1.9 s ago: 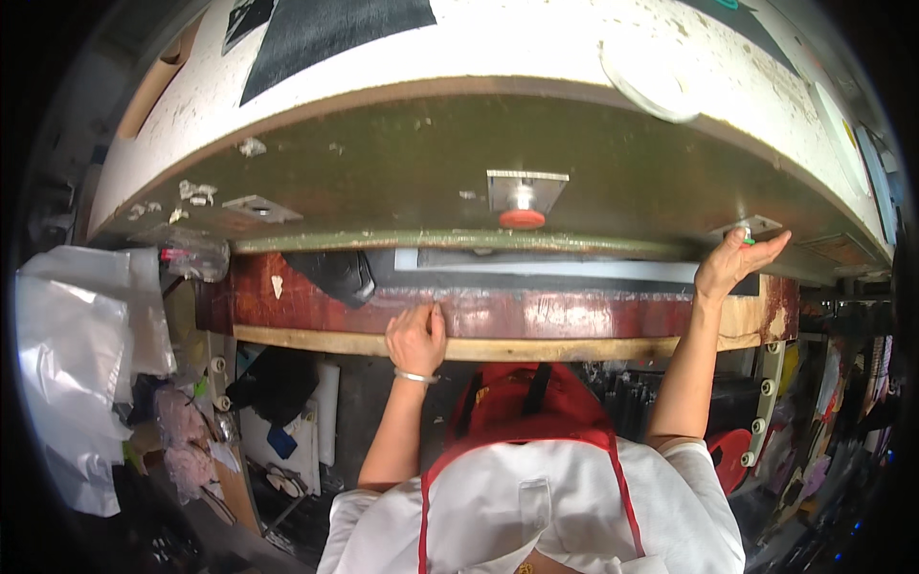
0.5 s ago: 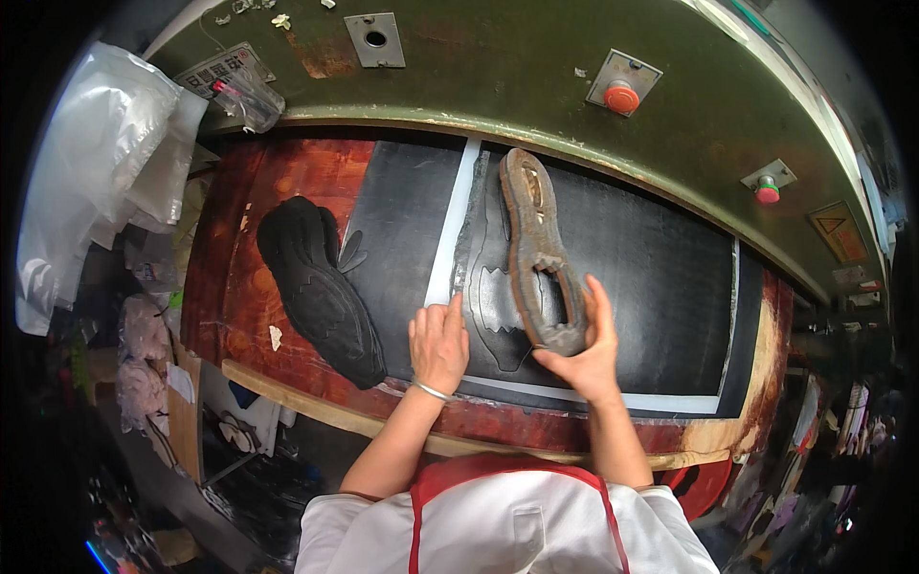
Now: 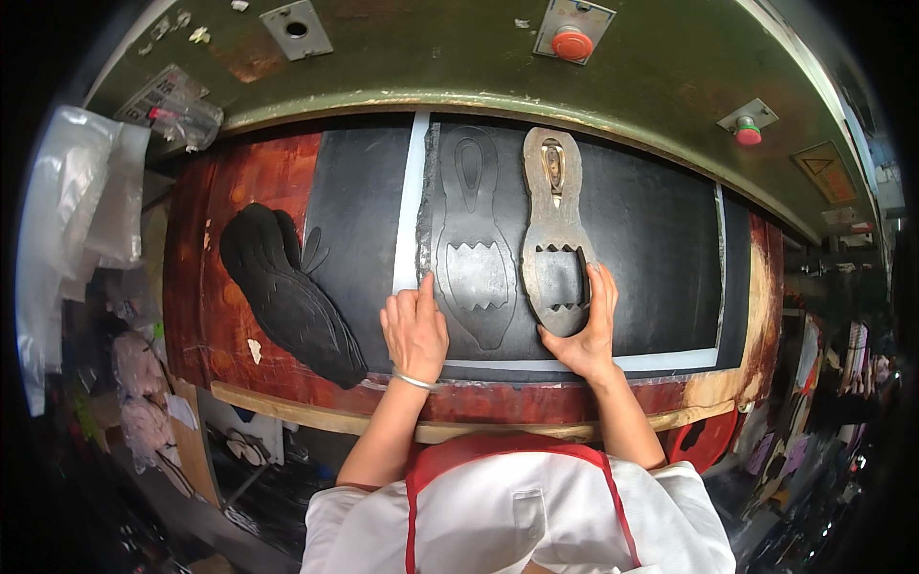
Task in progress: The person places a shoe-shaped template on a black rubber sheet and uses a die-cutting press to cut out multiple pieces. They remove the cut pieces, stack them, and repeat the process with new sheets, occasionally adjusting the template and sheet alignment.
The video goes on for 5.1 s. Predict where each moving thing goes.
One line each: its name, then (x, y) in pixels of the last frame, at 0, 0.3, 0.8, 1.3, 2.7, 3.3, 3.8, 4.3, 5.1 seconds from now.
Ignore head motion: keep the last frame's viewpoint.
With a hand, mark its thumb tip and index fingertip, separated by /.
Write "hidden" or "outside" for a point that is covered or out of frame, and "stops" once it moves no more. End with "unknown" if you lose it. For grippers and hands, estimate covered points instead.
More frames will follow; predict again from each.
shoe-shaped metal cutting die: (554, 230) (559, 200) hidden hidden (625, 244) (629, 176) hidden hidden (621, 195)
red wooden sliding press table: (481, 280) (494, 250) (531, 203) (546, 205) (520, 293) (546, 238) (558, 219) (607, 226) (664, 288)
left hand: (430, 311)/(430, 276) (425, 271)/(425, 236) (453, 209)/(451, 196) (443, 209)/(443, 208) (429, 319)/(438, 298) (428, 282)/(428, 261) (424, 204)/(425, 201) (431, 213)/(418, 215) (393, 264)/(375, 251)
right hand: (548, 325)/(591, 264) (556, 281)/(605, 219) (707, 120)/(765, 142) (614, 248)/(622, 230) (601, 327)/(646, 286) (706, 181)/(749, 180) (677, 118)/(744, 126) (581, 242)/(590, 239) (565, 278)/(608, 225)

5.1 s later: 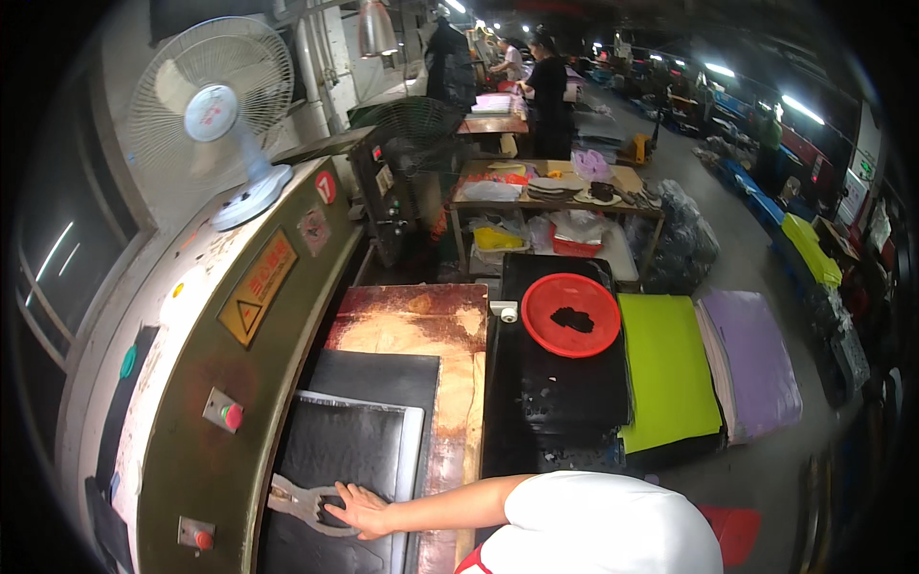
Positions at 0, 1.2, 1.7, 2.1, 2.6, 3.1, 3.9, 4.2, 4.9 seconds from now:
shoe-shaped metal cutting die: (299, 502) (432, 362) stops
black rubber sheet: (333, 474) (333, 474) (350, 489) (342, 490) (325, 478) (332, 477) (338, 465) (340, 473) (372, 504)
black shoe-shaped rubber cutout: hidden hidden hidden hidden hidden hidden hidden (388, 535) outside
left hand: outside (378, 513)/(360, 513) (378, 569)/(359, 570) (415, 555)/(384, 544) (415, 522)/(390, 510) (421, 532)/(393, 516) (411, 528)/(384, 512) (357, 527)/(349, 526) outside
right hand: (366, 539)/(327, 504) (437, 414)/(428, 379) (425, 507)/(426, 515) (414, 504)/(408, 516) (392, 497)/(381, 509) (395, 515)/(393, 520) (415, 511)/(411, 519) (416, 510)/(415, 520) (445, 505)/(443, 514)

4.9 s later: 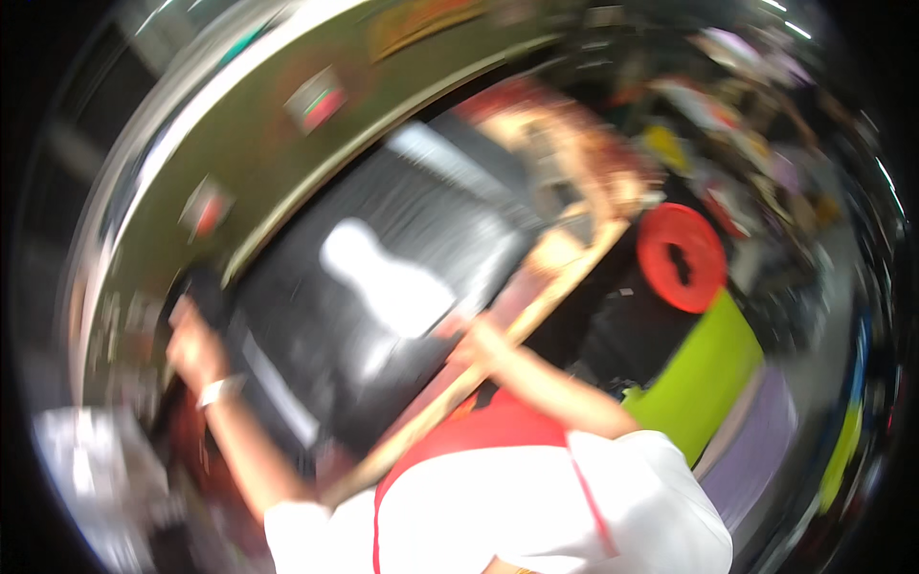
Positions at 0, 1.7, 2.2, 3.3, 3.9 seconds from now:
black rubber sheet: (395, 273) (380, 288) (363, 304) (361, 291) (366, 287)
black shoe-shaped rubber cutout: hidden (306, 388) (293, 382) (137, 433) (236, 446)
left hand: (197, 312)/(189, 298) (206, 378)/(196, 363) (369, 409)/(334, 381) (143, 447)/(139, 442) (294, 441)/(275, 412)
right hand: (459, 315)/(451, 321) (418, 358)/(405, 360) (374, 396)/(353, 386) (447, 349)/(434, 353) (453, 337)/(439, 358)

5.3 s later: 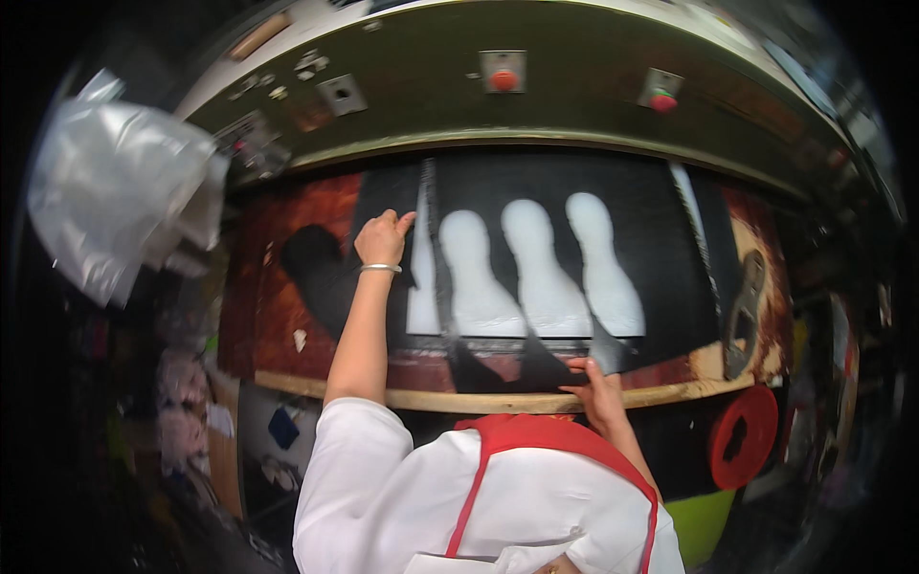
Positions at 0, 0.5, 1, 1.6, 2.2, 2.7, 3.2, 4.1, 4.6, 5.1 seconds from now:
black rubber sheet: (574, 265) (574, 254) (589, 386) (579, 303) (576, 256) (569, 254) (550, 240) stops
stack of black rubber cutouts: (322, 280) (322, 280) (322, 280) (322, 280) (322, 280) (322, 280) (339, 292) (286, 265) (274, 314) (246, 297)
left hand: (415, 214)/(397, 228) (403, 273)/(398, 247) (544, 477)/(588, 443) (437, 396)/(448, 382) (407, 237)/(424, 233) (460, 314)/(446, 304) (347, 308)/(315, 307) (289, 294)/(282, 263) (271, 341)/(250, 311) (277, 339)/(274, 300)
right hand: (588, 358)/(568, 363) (835, 409)/(812, 404) unknown

